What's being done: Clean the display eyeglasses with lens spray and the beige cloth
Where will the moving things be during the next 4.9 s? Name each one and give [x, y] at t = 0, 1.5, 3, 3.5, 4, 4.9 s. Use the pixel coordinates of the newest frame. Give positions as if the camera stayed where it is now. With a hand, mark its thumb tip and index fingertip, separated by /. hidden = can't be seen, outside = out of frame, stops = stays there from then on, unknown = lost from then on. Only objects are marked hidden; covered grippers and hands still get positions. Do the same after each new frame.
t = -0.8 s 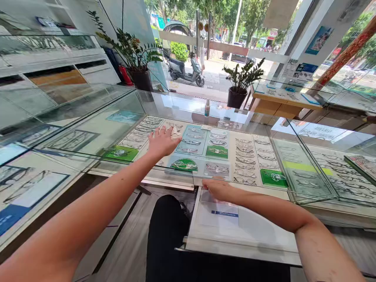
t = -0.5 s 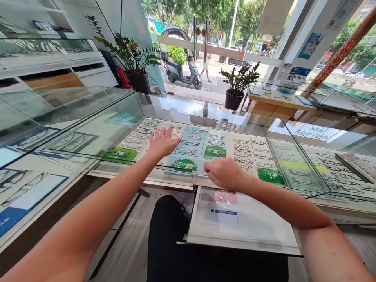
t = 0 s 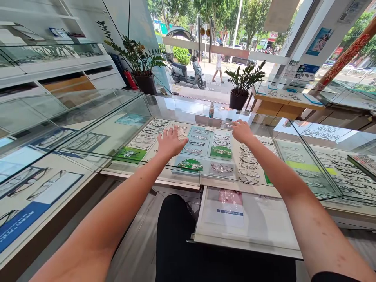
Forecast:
beige cleaning cloth: [181, 133] [180, 135] [179, 135] [181, 133] [179, 132] [134, 134]
white drawer with pink and blue leaflet: [247, 221] [247, 221] [247, 221] [247, 221] [246, 218] [244, 200]
thin light-framed eyeglasses: [231, 125] [227, 144] [218, 139] [222, 143] stops
left hand: [187, 137]/[175, 126] [186, 138]/[174, 127] [184, 138]/[174, 129] [187, 137]/[175, 128] [182, 138]/[183, 132] [203, 218]/[206, 217]
right hand: [235, 131]/[232, 130] [224, 147]/[225, 140] [221, 134]/[222, 139] [206, 187]/[214, 193] [238, 237]/[238, 220] [229, 190]/[237, 167]

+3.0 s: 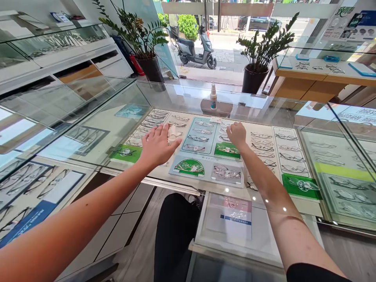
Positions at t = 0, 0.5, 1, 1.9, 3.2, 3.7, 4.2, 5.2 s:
beige cleaning cloth: [173, 132] [175, 130] [170, 130] [114, 136] stops
white drawer with pink and blue leaflet: [250, 227] [250, 227] [254, 233] [253, 210] [246, 206] stops
white drawer with portrait leaflet: [154, 183] [154, 183] [154, 183] [154, 183] [154, 183] [154, 183] [154, 183] [142, 190]
left hand: [179, 137]/[167, 125] [182, 136]/[169, 123] [174, 137]/[177, 128] [198, 244]/[204, 238] unknown
right hand: [228, 127]/[229, 132] [207, 196]/[216, 202] outside/[242, 260] [232, 214]/[246, 180] [232, 198]/[237, 167] [239, 196]/[240, 168] [241, 195]/[253, 165] [243, 197]/[259, 161]

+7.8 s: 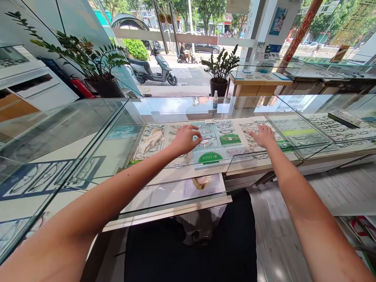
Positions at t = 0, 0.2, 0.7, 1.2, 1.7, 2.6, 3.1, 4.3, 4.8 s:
bunch of thin-framed eyeglasses: [204, 140] [204, 140] [204, 140] [204, 140] [204, 140] [203, 138] [202, 138] [203, 129] [204, 130]
left hand: [202, 139]/[200, 140] [201, 139]/[201, 137] [215, 174]/[213, 177] [206, 152]/[205, 146] [202, 146]/[204, 142] unknown

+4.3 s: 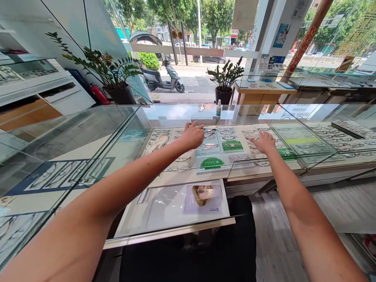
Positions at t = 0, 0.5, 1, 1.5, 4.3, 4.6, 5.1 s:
bunch of thin metal eyeglasses: hidden hidden hidden hidden hidden [205, 154] [221, 183]

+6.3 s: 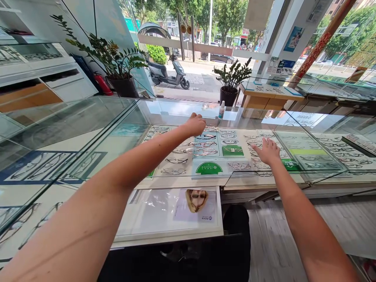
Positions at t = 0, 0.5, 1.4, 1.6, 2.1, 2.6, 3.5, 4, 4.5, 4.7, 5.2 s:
beige cleaning cloth: hidden hidden [118, 140] [111, 142] [93, 148] stops
bunch of dark-framed eyeglasses with tag: [175, 166] [175, 166] [175, 166] [175, 166] [175, 166] [176, 166] [176, 169] [178, 213] [168, 150] [172, 146] [175, 146]

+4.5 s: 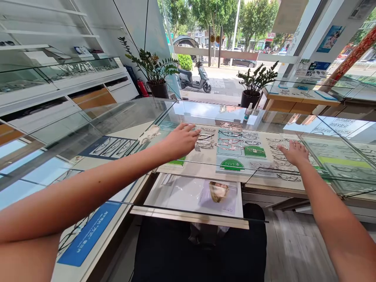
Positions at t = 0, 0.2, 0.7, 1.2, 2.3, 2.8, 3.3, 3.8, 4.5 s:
bunch of dark thin-framed eyeglasses: [205, 143] [205, 143] [205, 143] [205, 143] [205, 143] [205, 143] [203, 141] [202, 154] [212, 165]
left hand: [193, 143]/[197, 140] [196, 137]/[198, 136] [199, 142]/[200, 140] [200, 144]/[200, 140] [208, 166]/[204, 168] [203, 148]/[207, 145] [206, 147]/[208, 146] [198, 157]/[204, 151] [204, 161]/[214, 154]

